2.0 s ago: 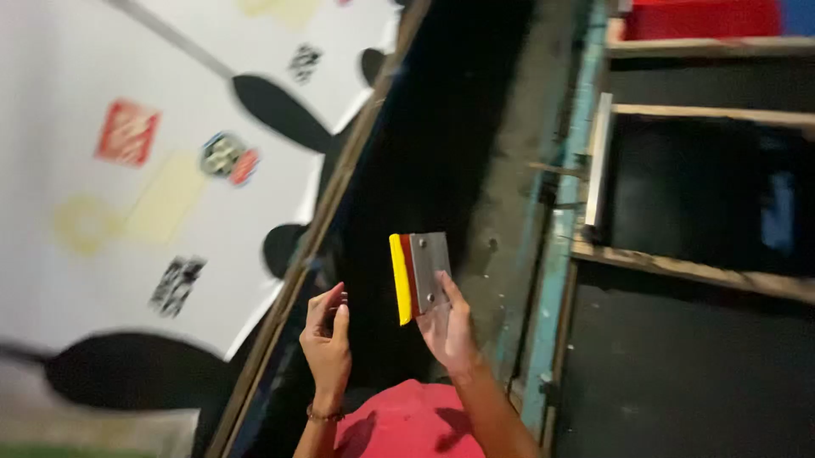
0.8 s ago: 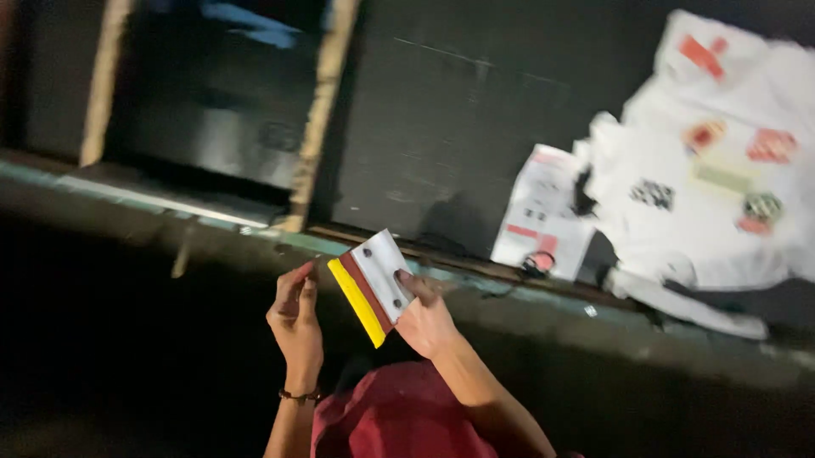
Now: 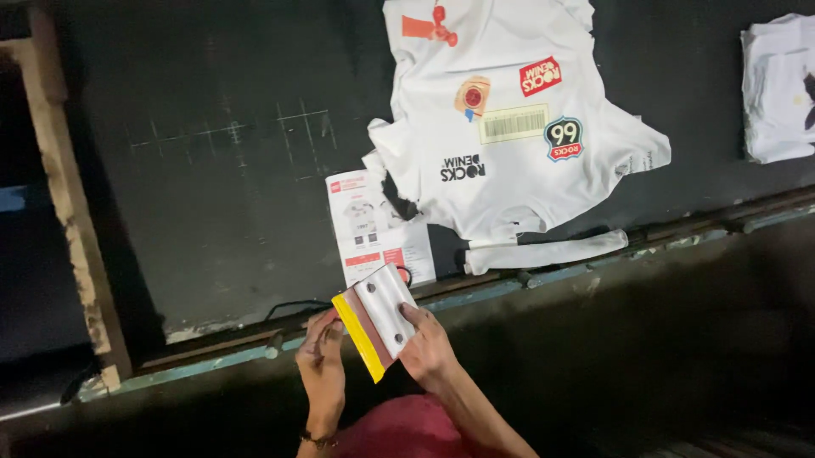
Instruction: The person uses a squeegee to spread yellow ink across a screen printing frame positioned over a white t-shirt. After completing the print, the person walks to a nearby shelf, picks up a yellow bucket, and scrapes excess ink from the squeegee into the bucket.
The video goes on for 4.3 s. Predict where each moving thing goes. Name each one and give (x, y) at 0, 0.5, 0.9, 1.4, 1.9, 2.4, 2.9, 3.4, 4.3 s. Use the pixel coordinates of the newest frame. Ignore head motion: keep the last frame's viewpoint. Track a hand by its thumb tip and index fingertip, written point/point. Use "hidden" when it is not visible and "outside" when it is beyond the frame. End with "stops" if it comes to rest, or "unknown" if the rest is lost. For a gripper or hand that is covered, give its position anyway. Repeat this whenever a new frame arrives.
metal squeegee with red blade: (377, 321) (386, 309) (349, 325) (309, 340) (306, 349) (365, 326) (396, 310) (403, 310) (439, 432)
left hand: (337, 323)/(345, 312) (340, 315)/(345, 318) (313, 328)/(317, 334) (237, 364)/(247, 359) (228, 386)/(252, 372) (378, 338)/(332, 341) (375, 337)/(365, 331) (382, 333)/(373, 329) outside
right hand: (401, 308)/(386, 306) (411, 296)/(393, 290) (378, 310)/(387, 315) (349, 334)/(350, 326) (342, 354)/(335, 365) (389, 296)/(384, 303) (439, 290)/(415, 282) (443, 289)/(419, 282) (442, 397)/(447, 407)

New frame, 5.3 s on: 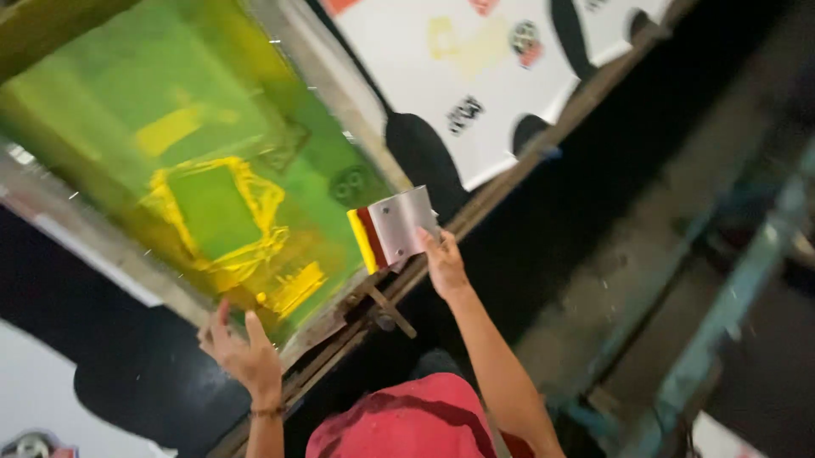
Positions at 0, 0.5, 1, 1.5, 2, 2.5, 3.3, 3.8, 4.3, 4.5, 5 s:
metal squeegee with red blade: (395, 229) (370, 158) (295, 178) (212, 199) (201, 173) (224, 239) (214, 222) (227, 252) (287, 199) (346, 176) (384, 151)
screen printing frame with green mesh: (197, 146) (223, 150) stops
left hand: (245, 315)/(226, 302) (209, 297)/(170, 300) (228, 278)/(166, 280) (191, 231)/(190, 214) (173, 175)/(166, 179) (200, 256)/(199, 260) (188, 236)/(190, 240) (202, 269)/(176, 254) (229, 310)/(184, 308) (233, 304)/(185, 309) (216, 305)/(183, 303)
right hand: (423, 234)/(430, 231) (384, 151)/(394, 147) (309, 188)/(313, 174) (234, 215)/(239, 203) (222, 175)/(225, 159) (246, 246)/(255, 237) (240, 232)/(248, 223) (259, 252)/(261, 240) (304, 204)/(305, 212) (366, 173)/(364, 178) (403, 143)/(414, 146)

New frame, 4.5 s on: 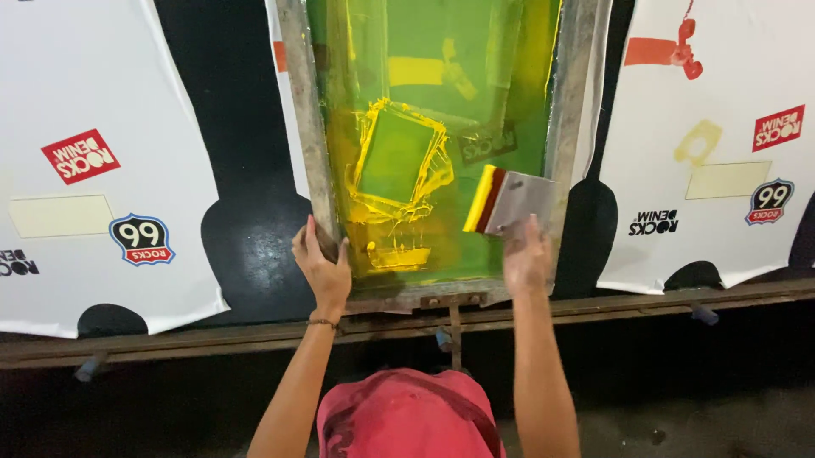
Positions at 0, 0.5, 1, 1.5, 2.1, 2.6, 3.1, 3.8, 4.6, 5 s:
metal squeegee with red blade: (509, 204) (551, 201) (564, 202) (558, 201) (556, 211) (552, 214) (548, 212) (432, 197) (402, 170) (391, 152)
screen printing frame with green mesh: (439, 108) (429, 108) (441, 122) (432, 129) (434, 145) (432, 144) (431, 133) (428, 119) stops
left hand: (343, 237)/(310, 215) (331, 228)/(312, 210) (333, 230)/(310, 207) (334, 226)/(310, 201) (327, 228)/(305, 206) (327, 229)/(303, 205) (331, 230)/(306, 205) (427, 231)/(427, 217) (386, 180)/(386, 168) (366, 166)/(366, 163)
right hand: (530, 215)/(523, 217) (577, 209)/(580, 215) (590, 207)/(595, 213) (580, 196)/(592, 203) (581, 215)/(570, 209) (576, 218)/(568, 209) (572, 215)/(564, 211) (449, 193)/(451, 190) (425, 173)/(431, 164) (418, 187)/(410, 169)

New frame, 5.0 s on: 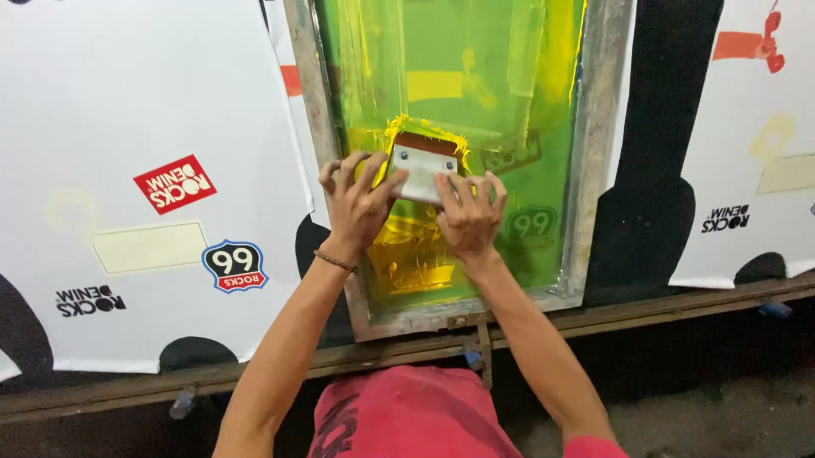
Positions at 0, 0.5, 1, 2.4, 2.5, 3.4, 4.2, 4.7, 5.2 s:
metal squeegee with red blade: (423, 165) (425, 161) (404, 224) (457, 200) (471, 200) (592, 193) (608, 193) (607, 189) (585, 195)
screen printing frame with green mesh: (452, 127) (452, 127) (452, 127) (452, 127) (452, 127) (461, 127) (469, 126) (458, 145) (444, 147)
left hand: (399, 180)/(401, 178) (410, 153)/(401, 156) (384, 225)/(382, 221) (357, 241)/(346, 218) (354, 252)/(342, 226) (359, 254)/(330, 234) (362, 253)/(333, 230) (364, 248)/(334, 225) (346, 248)/(324, 229)
right hand: (449, 199)/(441, 181) (443, 171)/(451, 171) (428, 230)/(427, 230) (457, 212)/(466, 230) (473, 211)/(472, 224) (603, 206)/(609, 200) (627, 198)/(622, 188) (624, 193)/(626, 185) (605, 204)/(603, 200)

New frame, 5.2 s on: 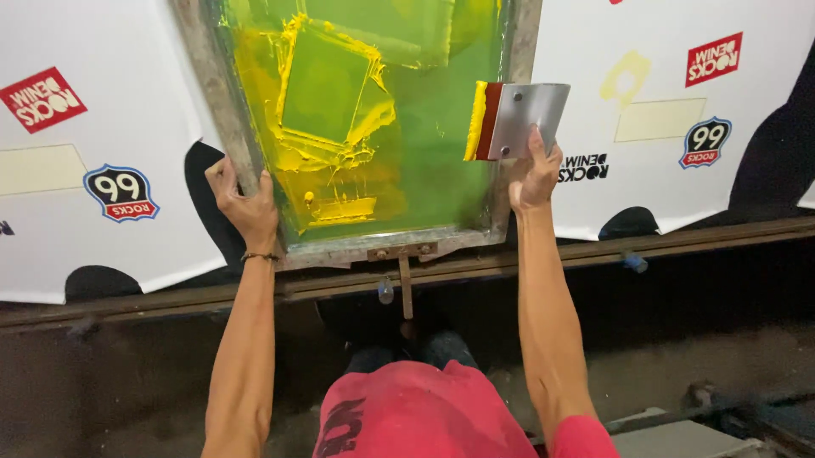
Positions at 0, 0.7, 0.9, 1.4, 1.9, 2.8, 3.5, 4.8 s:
metal squeegee with red blade: (517, 121) (502, 128) (498, 128) (493, 127) (461, 114) (316, 78) (306, 133) (298, 157)
left hand: (263, 172)/(234, 149) (256, 176)/(224, 148) (256, 177)/(224, 148) (261, 176)/(230, 149) (255, 156)/(204, 137) (288, 86)/(290, 82) (285, 133)/(279, 130) (274, 156)/(275, 154)
right hand: (537, 131)/(535, 126) (525, 142)/(522, 137) (516, 133)/(512, 128) (510, 129)/(507, 126) (478, 132)/(485, 110) (338, 101)/(337, 93) (321, 152)/(329, 151) (313, 171)/(317, 165)

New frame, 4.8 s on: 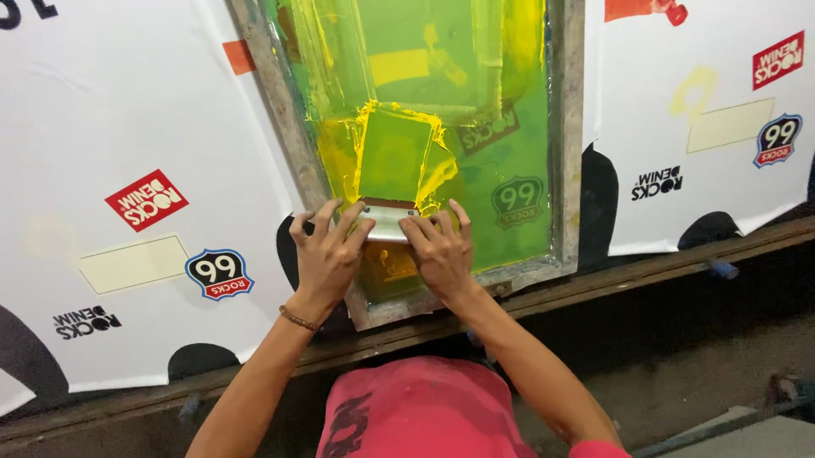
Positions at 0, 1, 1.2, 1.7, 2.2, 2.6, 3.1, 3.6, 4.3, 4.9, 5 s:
metal squeegee with red blade: (387, 220) (537, 167) (574, 166) (571, 166) (576, 167) (579, 168) (585, 177) (580, 176) (568, 174) (499, 187) (461, 183)
screen printing frame with green mesh: (418, 114) (418, 114) (429, 110) (430, 107) (433, 127) (429, 122) (433, 127) stops
left hand: (369, 225)/(369, 222) (348, 246)/(312, 226) (345, 238)/(312, 221) (342, 238)/(312, 223) (341, 239)/(318, 223) (337, 236)/(318, 225) (335, 234)/(314, 225) (337, 239)/(313, 221) (337, 239)/(320, 222) (372, 239)/(339, 218) (392, 227)/(367, 197)
right hand: (400, 230)/(402, 224) (553, 172)/(552, 169) (582, 175)/(583, 182) (586, 168)/(585, 166) (590, 166)/(585, 169) (590, 168)/(589, 177) (601, 176)/(599, 188) (597, 174)/(596, 180) (587, 169)/(589, 175) (515, 200)/(520, 191) (478, 197)/(482, 185)

